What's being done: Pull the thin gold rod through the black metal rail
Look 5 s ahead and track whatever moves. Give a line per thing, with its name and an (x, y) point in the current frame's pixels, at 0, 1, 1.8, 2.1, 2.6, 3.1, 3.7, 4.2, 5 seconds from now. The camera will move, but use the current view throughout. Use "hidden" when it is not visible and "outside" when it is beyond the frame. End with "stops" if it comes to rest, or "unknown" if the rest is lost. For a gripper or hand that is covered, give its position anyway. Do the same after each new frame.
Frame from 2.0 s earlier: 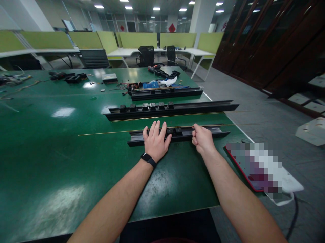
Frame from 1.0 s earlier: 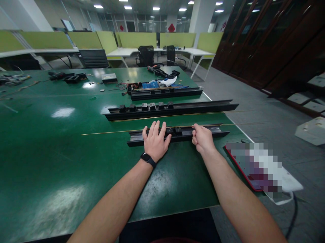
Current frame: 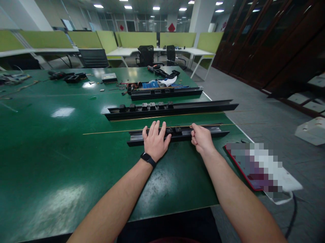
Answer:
thin gold rod: (174, 127) (176, 127) (177, 127) (178, 127) (178, 126) (179, 126) (181, 126) (182, 126) (184, 127)

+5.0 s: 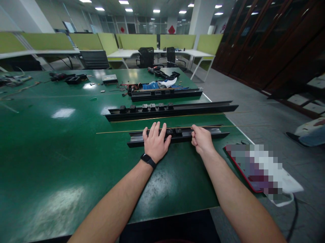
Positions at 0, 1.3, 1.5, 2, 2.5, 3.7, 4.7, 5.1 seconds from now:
thin gold rod: (184, 128) (175, 128) (175, 128) (170, 129) (168, 128) (163, 128) stops

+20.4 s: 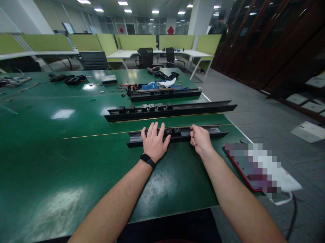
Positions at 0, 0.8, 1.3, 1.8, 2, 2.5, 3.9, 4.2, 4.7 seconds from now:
thin gold rod: (161, 128) (158, 129) (155, 129) stops

